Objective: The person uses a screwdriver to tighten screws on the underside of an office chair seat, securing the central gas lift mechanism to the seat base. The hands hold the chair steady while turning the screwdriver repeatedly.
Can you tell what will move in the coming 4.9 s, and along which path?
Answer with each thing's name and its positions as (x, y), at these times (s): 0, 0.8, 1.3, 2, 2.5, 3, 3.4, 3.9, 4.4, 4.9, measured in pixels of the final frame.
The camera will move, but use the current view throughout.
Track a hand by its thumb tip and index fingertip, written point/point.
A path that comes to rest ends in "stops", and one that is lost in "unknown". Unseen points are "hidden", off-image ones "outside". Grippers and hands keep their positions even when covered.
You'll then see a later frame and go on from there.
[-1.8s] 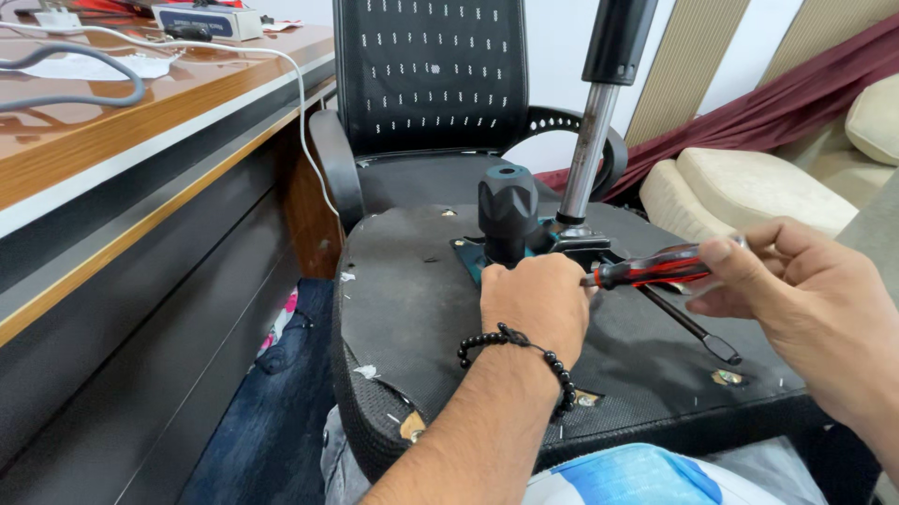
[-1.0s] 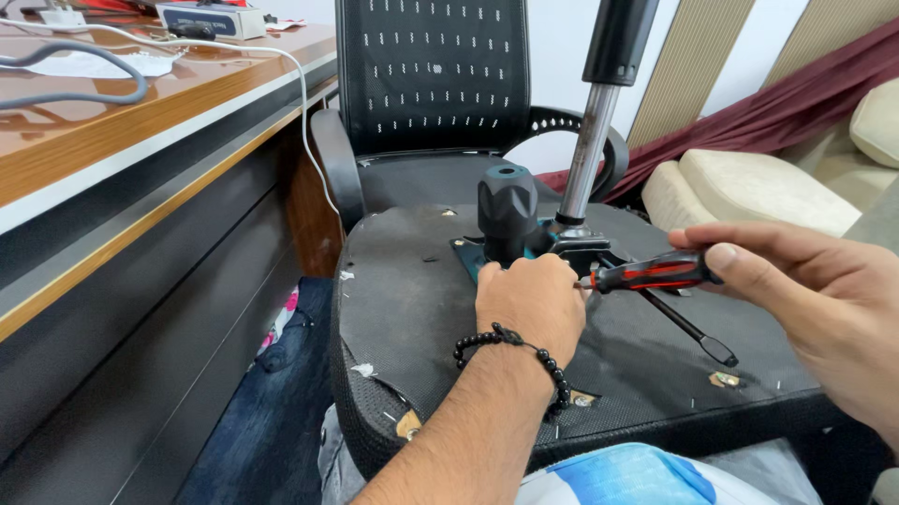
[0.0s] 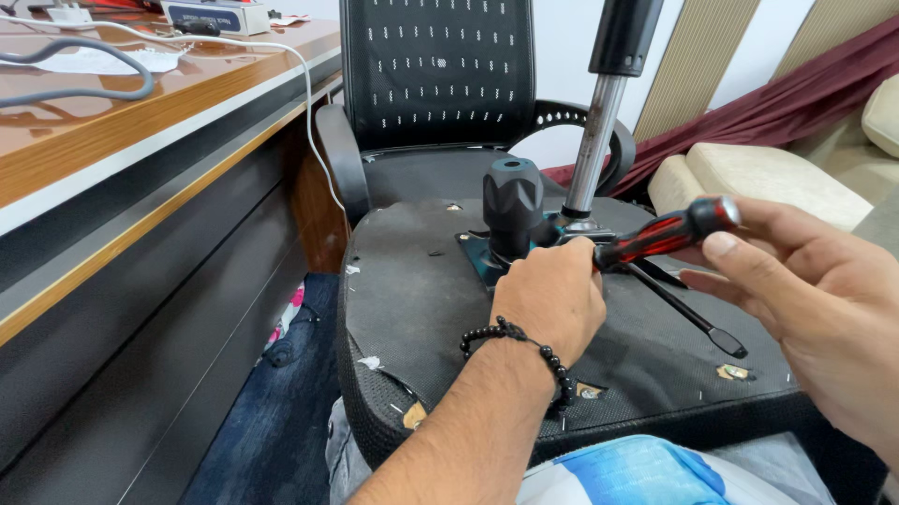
red and black screwdriver: (641, 243) (650, 257) (639, 263) (645, 262) (637, 269) (647, 268) stops
left hand: (591, 272)/(582, 275) (628, 280)/(639, 237) (631, 288)/(617, 243) (630, 287)/(586, 197) (625, 285)/(605, 250) (630, 291)/(623, 265) (632, 294)/(620, 273) (641, 285)/(628, 269) (633, 284)/(622, 270) (635, 298)/(620, 277)
right hand: (720, 233)/(694, 213) (719, 229)/(725, 229) (686, 278)/(684, 243) (701, 224)/(695, 262) (696, 259)/(714, 275) (712, 249)/(731, 285) (703, 267)/(743, 299) (716, 244)/(729, 288) (706, 264)/(707, 249) (692, 282)/(696, 248)

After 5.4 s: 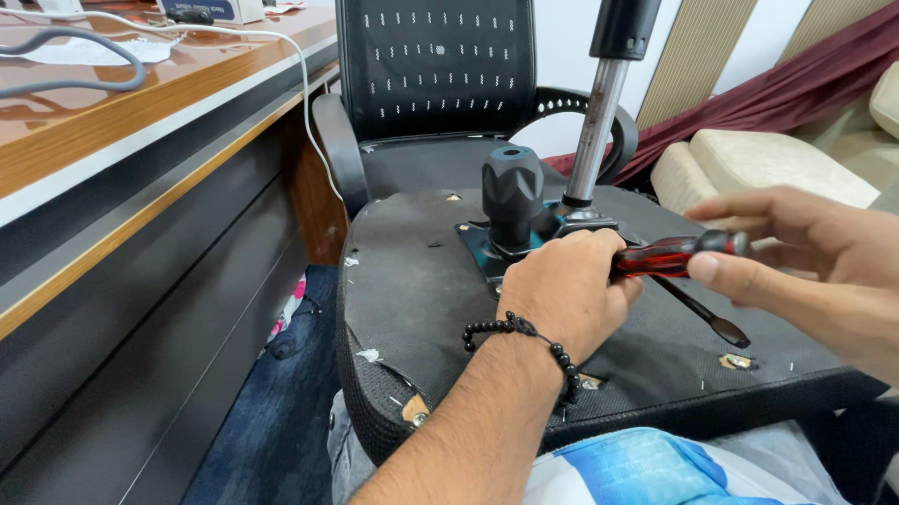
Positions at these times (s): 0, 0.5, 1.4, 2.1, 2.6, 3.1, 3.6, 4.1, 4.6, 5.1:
red and black screwdriver: (649, 258) (647, 264) (635, 270) (635, 270) (640, 265) (642, 261) (644, 258) (651, 256) stops
left hand: (639, 282)/(619, 267) (635, 285)/(612, 275) (617, 280)/(605, 254) (627, 283)/(593, 230) (626, 285)/(587, 293) (622, 275)/(595, 273) (622, 278)/(595, 270) (622, 278)/(594, 273) (627, 282)/(604, 276) (627, 278)/(608, 271)
right hand: (704, 265)/(707, 231) (702, 270)/(705, 232) (681, 286)/(687, 252) (679, 281)/(696, 274) (686, 281)/(691, 245) (709, 224)/(702, 272) (708, 245)/(727, 283) (718, 264)/(714, 225) (714, 256)/(732, 237) (722, 236)/(742, 272)

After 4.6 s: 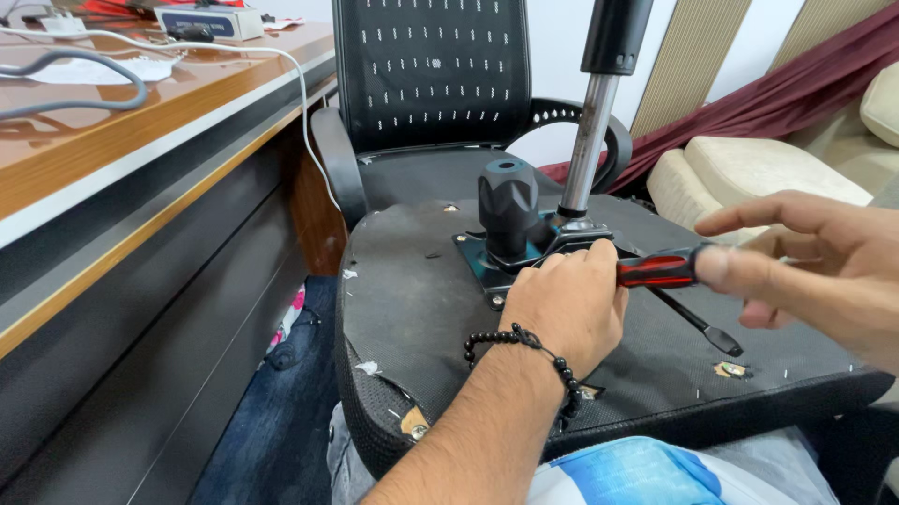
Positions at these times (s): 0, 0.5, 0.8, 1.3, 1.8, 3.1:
left hand: (622, 291)/(599, 285) (622, 287)/(603, 281) (629, 295)/(604, 275) (618, 295)/(602, 271) (621, 295)/(600, 278) (623, 293)/(601, 264)
right hand: (706, 265)/(724, 246) (714, 244)/(735, 280) (686, 285)/(694, 254) (666, 295)/(669, 254) (661, 295)/(660, 248) (683, 271)/(703, 286)

